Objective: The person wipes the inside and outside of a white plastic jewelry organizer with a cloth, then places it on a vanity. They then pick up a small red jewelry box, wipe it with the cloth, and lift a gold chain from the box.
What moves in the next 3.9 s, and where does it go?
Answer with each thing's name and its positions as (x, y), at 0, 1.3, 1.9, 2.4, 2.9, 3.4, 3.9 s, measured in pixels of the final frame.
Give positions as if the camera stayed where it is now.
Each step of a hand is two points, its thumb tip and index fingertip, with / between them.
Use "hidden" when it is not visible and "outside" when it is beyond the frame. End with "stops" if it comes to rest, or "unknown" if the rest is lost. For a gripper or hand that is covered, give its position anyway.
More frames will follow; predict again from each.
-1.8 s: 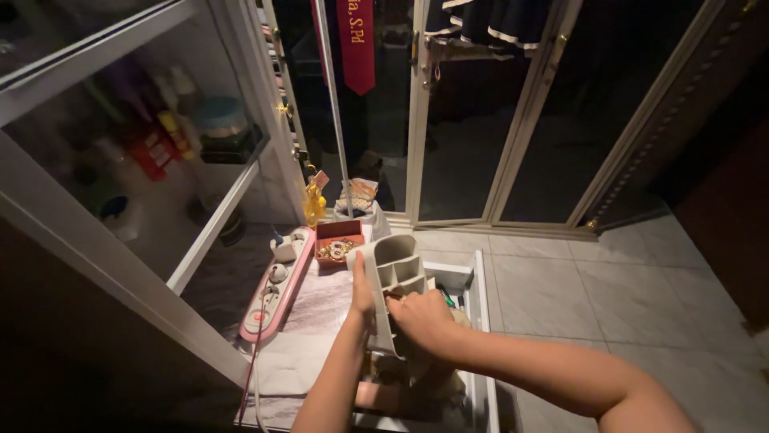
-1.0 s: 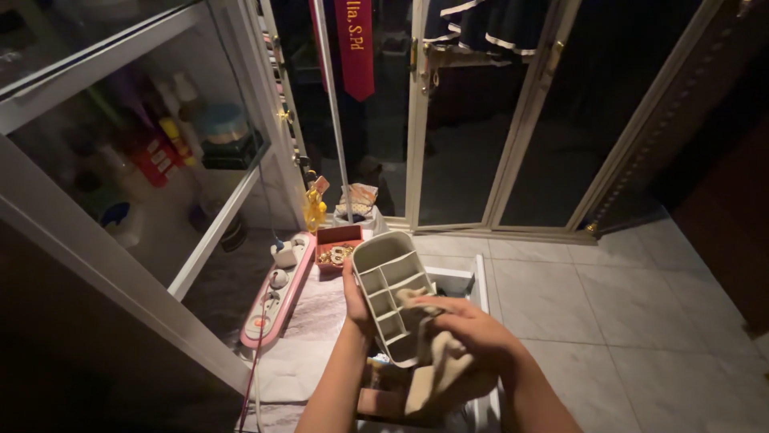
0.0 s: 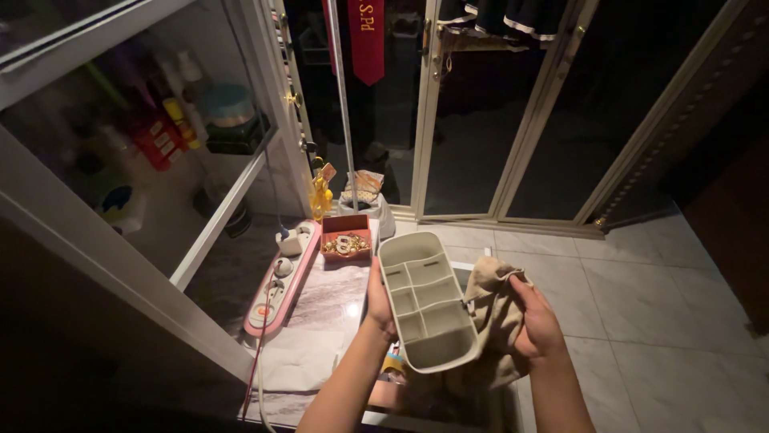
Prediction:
white plastic compartment organizer: (428, 302) (450, 325) (441, 316) (416, 289) (395, 271) (395, 280) (408, 285)
beige cloth: (494, 322) (491, 311) (507, 329) (459, 357) (412, 355) (414, 375) (422, 379)
left hand: (378, 254)/(424, 259) (405, 267)/(411, 267) (394, 268)/(436, 271) (373, 256)/(410, 250) (351, 253)/(388, 241) (367, 251)/(401, 251) (392, 254)/(419, 261)
right hand: (510, 278)/(492, 276) (474, 312)/(487, 300) (524, 298)/(531, 294) (451, 303)/(468, 292) (381, 325)/(390, 293) (392, 347)/(407, 313) (408, 356)/(421, 317)

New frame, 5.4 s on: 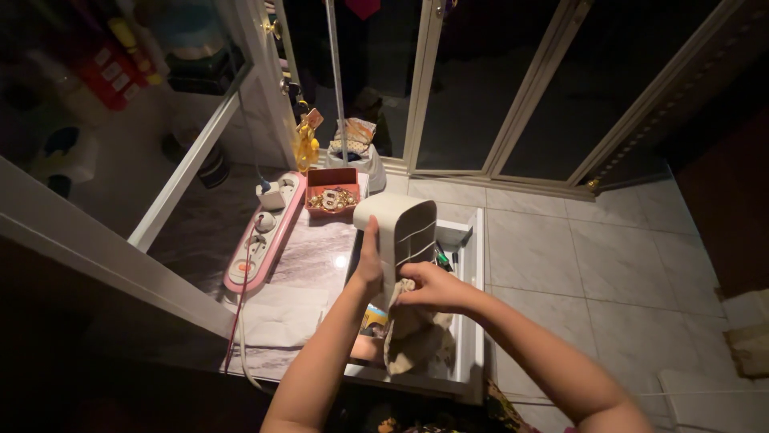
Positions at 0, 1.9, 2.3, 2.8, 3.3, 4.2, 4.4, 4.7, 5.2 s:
white plastic compartment organizer: (400, 244) (381, 238) (385, 240) (397, 248) (400, 246) (398, 247) (398, 248) (404, 252) (403, 253)
beige cloth: (416, 332) (422, 331) (420, 338) (441, 304) (432, 334) (422, 339) (420, 336) (421, 339) (427, 344)
left hand: (377, 213)/(412, 216) (325, 216)/(367, 202) (324, 210)/(372, 198) (347, 216)/(392, 203) (354, 215)/(397, 207) (356, 213)/(402, 209) (355, 213)/(400, 209) (359, 216)/(405, 213) (363, 214)/(411, 216)
right hand: (394, 306)/(406, 293) (445, 416)/(442, 406) (398, 414)/(398, 411) (464, 263)/(453, 248) (407, 267)/(414, 254) (388, 310)/(408, 268) (397, 293)/(420, 256) (398, 298)/(418, 256) (394, 310)/(405, 266)

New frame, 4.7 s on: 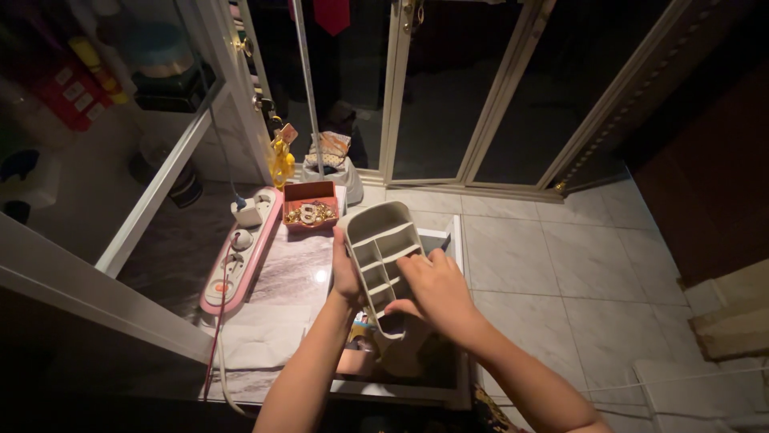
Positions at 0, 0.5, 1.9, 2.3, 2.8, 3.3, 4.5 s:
left hand: (340, 229)/(386, 224) (344, 227)/(393, 226) (344, 228)/(395, 222) (335, 226)/(385, 219) (335, 227)/(381, 222) (344, 226)/(387, 223) (356, 226)/(392, 228)
right hand: (384, 309)/(401, 265) (381, 322)/(389, 276) (374, 303)/(394, 286) (380, 297)/(394, 276) (393, 272)/(388, 272) (394, 293)/(390, 282) (414, 268)/(417, 277)

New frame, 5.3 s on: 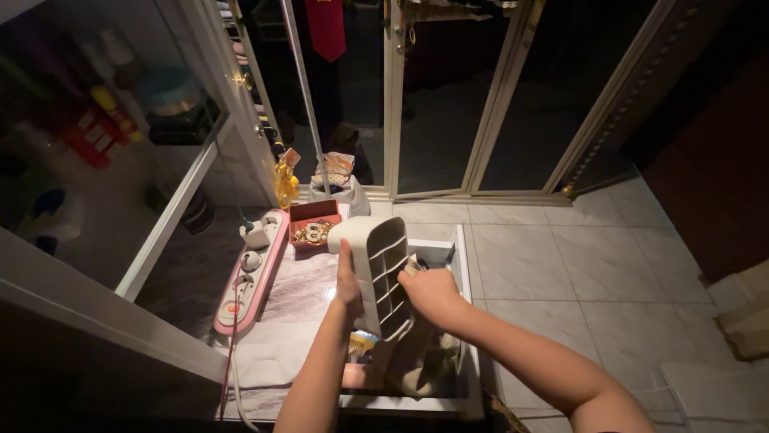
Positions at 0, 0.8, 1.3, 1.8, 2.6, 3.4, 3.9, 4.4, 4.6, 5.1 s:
white plastic compartment organizer: (376, 273) (379, 279) (377, 273) (373, 273) (365, 261) (362, 256) (365, 259) (353, 255) (352, 257) (358, 259)
beige cloth: (417, 356) (415, 361) (417, 354) (421, 339) (388, 359) (395, 368) stops
left hand: (346, 237)/(379, 232) (351, 241)/(383, 237) (331, 244)/(374, 230) (316, 243)/(364, 234) (315, 244)/(358, 227) (306, 245)/(347, 227) (309, 245)/(359, 228) (297, 246)/(342, 224) (301, 244)/(334, 223) (310, 241)/(344, 225)
right hand: (414, 283)/(413, 289) (412, 302)/(403, 294) (394, 299)/(388, 294) (452, 285)/(444, 279) (371, 304)/(375, 301) (357, 334)/(375, 297) (360, 342)/(370, 310) (352, 341)/(359, 307) stops

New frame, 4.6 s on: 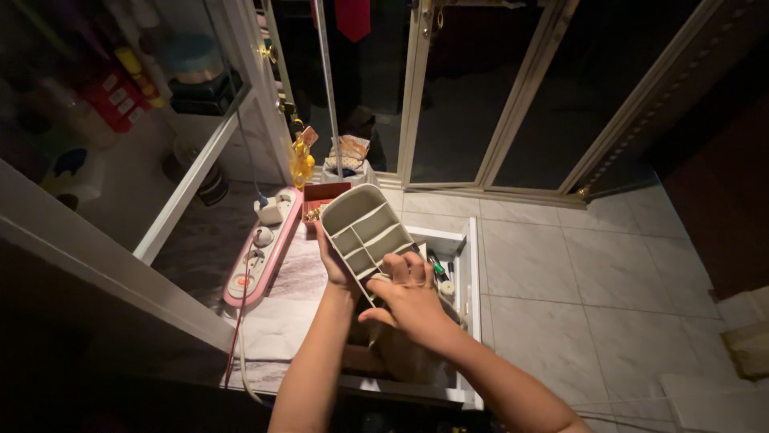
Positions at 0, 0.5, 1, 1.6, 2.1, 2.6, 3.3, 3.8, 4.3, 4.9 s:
white plastic compartment organizer: (368, 239) (373, 242) (373, 239) (362, 231) (352, 229) (356, 231) (363, 233) (365, 236) (370, 244) (385, 252)
beige cloth: (406, 354) (405, 354) (403, 352) (404, 347) (404, 343) (401, 344) (401, 345) (411, 341) (429, 334) (437, 327)
left hand: (317, 222)/(351, 204) (327, 219)/(361, 206) (319, 220)/(362, 205) (310, 228)/(347, 200) (313, 243)/(343, 213) (317, 233)/(335, 214) (324, 245)/(335, 209) (321, 241)/(350, 221) (320, 232)/(357, 210) (325, 231)/(361, 210)
right hand: (359, 320)/(371, 288) (364, 317)/(375, 293) (362, 314)/(380, 285) (364, 298)/(382, 281) (374, 282)/(385, 289) (382, 306)/(387, 278) (395, 291)/(395, 286) (387, 304)/(391, 301) (444, 294)/(430, 288) (467, 276)/(488, 259)

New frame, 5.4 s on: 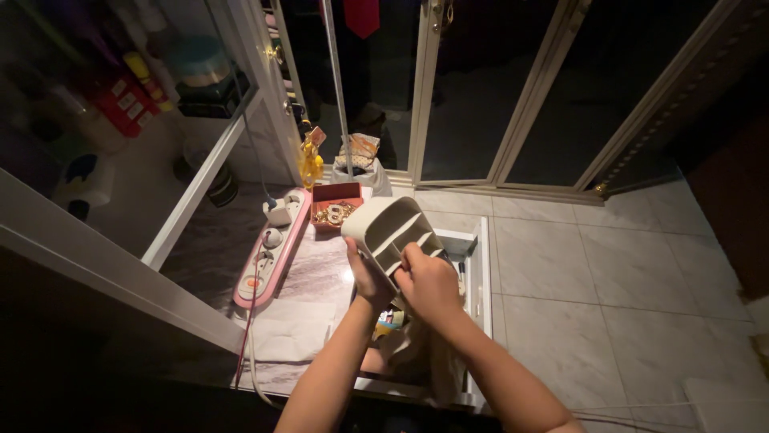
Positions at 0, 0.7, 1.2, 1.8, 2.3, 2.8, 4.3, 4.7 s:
beige cloth: (423, 349) (418, 339) (421, 342) (424, 336) (423, 334) (426, 336) (417, 330) (424, 332)
left hand: (346, 238)/(386, 218) (350, 232)/(392, 213) (359, 230)/(395, 218) (358, 230)/(391, 218) (356, 229)/(390, 214) (349, 234)/(388, 215) (390, 270)/(400, 254) (397, 261)/(407, 268)
right hand: (398, 271)/(408, 270) (408, 283)/(403, 273) (403, 269)/(409, 265) (404, 272)/(406, 269) (399, 266)/(412, 246) (401, 268)/(410, 251) (408, 261)/(430, 230) (429, 280)/(441, 244)

